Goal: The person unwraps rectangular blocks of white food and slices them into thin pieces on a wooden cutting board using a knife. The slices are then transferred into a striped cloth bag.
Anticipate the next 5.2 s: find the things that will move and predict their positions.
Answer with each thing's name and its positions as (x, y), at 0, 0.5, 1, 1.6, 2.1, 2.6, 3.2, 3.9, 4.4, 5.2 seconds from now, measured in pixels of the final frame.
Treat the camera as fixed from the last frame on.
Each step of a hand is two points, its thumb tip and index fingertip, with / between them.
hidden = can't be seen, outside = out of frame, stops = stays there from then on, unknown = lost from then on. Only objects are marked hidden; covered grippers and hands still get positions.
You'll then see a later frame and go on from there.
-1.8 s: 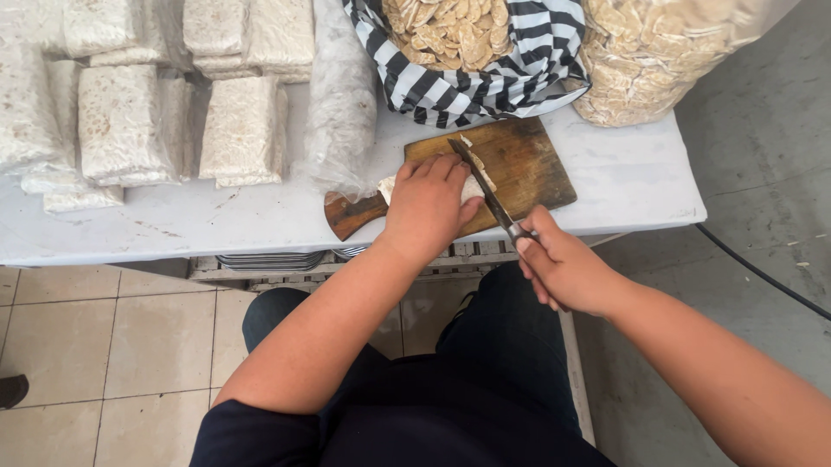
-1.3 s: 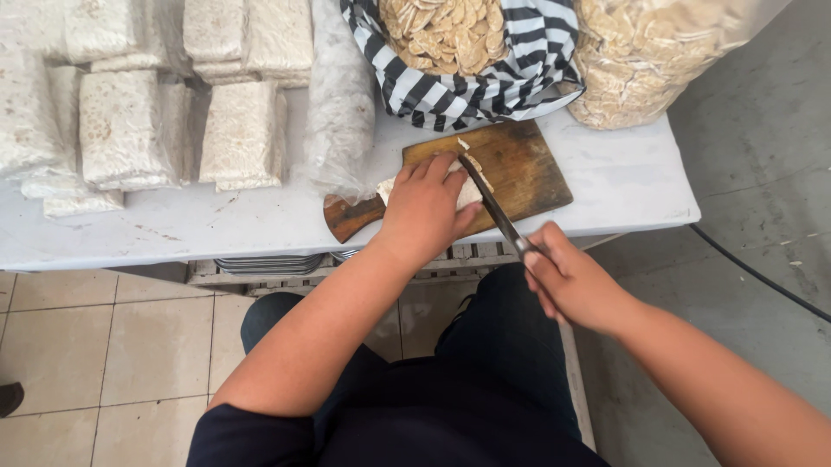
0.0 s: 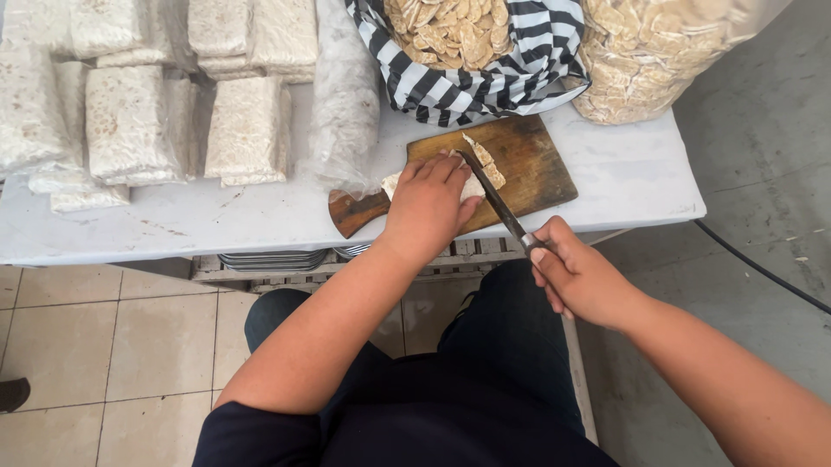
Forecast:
knife with wooden handle: (517, 230) (537, 259) (524, 229) (505, 221) (514, 226) (521, 238) (531, 259) (514, 234) (532, 263) (523, 244)
right hand: (534, 257)/(532, 253) (555, 287)/(558, 292) (543, 260)/(541, 255) (517, 245)/(522, 245) (531, 253)/(531, 250) (535, 266)/(535, 260) (547, 287)/(548, 286) (526, 258)/(527, 254) (546, 287)/(548, 289) (536, 275)/(536, 266)

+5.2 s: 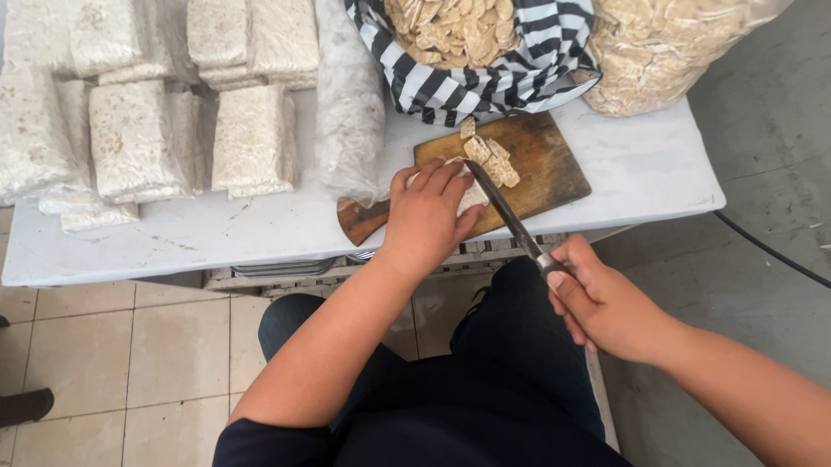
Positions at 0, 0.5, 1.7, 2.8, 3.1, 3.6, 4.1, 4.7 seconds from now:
knife with wooden handle: (532, 248) (523, 247) (528, 240) (537, 248) (533, 262) (525, 265) (527, 270) (542, 267)
small pile of tempeh slices: (493, 160) (493, 160) (493, 160) (493, 160) (493, 160) (493, 160) (493, 160) (514, 168)
left hand: (477, 209)/(467, 180) (476, 210)/(468, 178) (469, 156)/(493, 128) (472, 118)/(479, 117) (461, 116)/(468, 119) (460, 116)/(469, 119) (478, 115)/(477, 116) (507, 145)/(511, 140)
right hand: (547, 279)/(546, 270) (535, 270)/(538, 270) (550, 258)/(545, 259) (558, 270)/(551, 269) (560, 290)/(549, 286) (552, 290)/(538, 287) (553, 296)/(539, 293) (567, 295)/(555, 289)

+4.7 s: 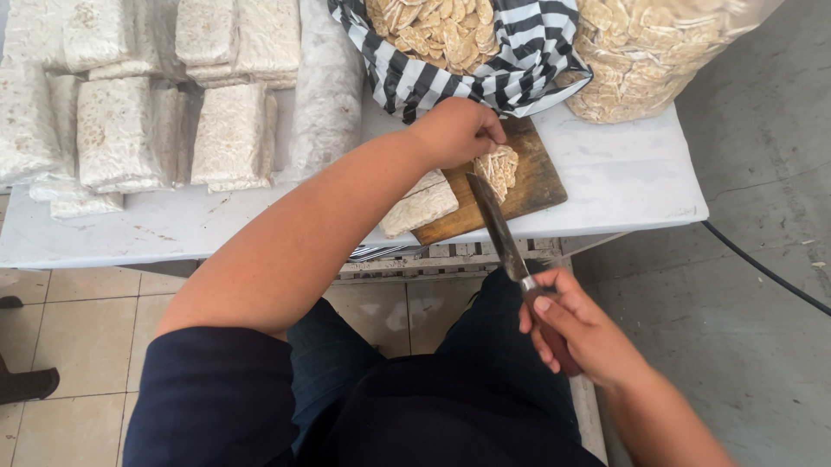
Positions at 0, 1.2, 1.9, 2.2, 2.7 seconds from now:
knife with wooden handle: (517, 269) (510, 231) (507, 236) (491, 220) (502, 228)
white tempeh block: (418, 204) (432, 191) stops
left hand: (488, 146)/(493, 142) (453, 216)/(433, 161) (456, 205)/(452, 173) stops
right hand: (540, 297)/(529, 291) (533, 256)/(525, 251) (527, 261)/(521, 260) (506, 244)/(504, 243) (518, 253)/(517, 250)

